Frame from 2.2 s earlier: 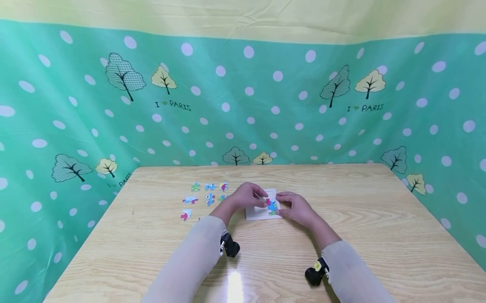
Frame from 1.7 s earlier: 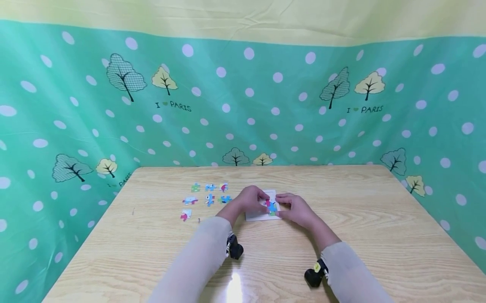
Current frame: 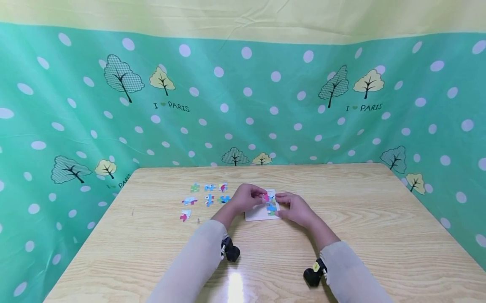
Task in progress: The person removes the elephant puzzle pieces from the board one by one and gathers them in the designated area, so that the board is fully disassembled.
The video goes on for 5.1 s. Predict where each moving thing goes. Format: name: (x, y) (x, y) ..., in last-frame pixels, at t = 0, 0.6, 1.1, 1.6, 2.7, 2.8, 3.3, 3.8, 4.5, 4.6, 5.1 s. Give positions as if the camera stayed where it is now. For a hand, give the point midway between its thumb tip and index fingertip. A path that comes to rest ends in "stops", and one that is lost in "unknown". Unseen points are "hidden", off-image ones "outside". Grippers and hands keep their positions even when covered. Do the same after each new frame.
pink, white and blue puzzle piece: (269, 197) (264, 197) (259, 197) (254, 198) (233, 201) (231, 202) (220, 206) (209, 213) (206, 215) (207, 215) hidden
left hand: (263, 199) (258, 200) (254, 200) (250, 200) (227, 203) (225, 204) (213, 207) (202, 214) (200, 214) (202, 213) (216, 207)

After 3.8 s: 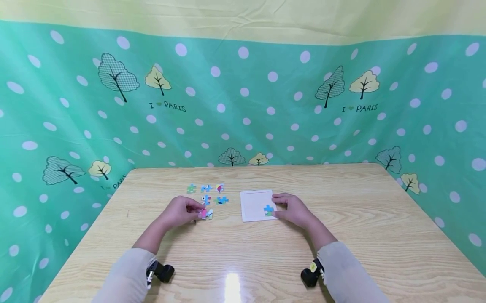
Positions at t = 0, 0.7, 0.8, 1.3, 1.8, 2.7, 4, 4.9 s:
left hand: (198, 215) (196, 215) (198, 214) (213, 208) (228, 207) (258, 214) (266, 213) (264, 212)

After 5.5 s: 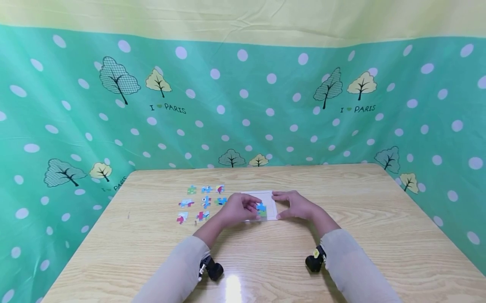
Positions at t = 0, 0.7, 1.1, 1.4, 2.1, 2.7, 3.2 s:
blue and green puzzle piece: (261, 210) (249, 210) (241, 210) (232, 209) (225, 215) stops
left hand: (258, 212) (245, 211) (235, 212) (227, 212) (220, 219) stops

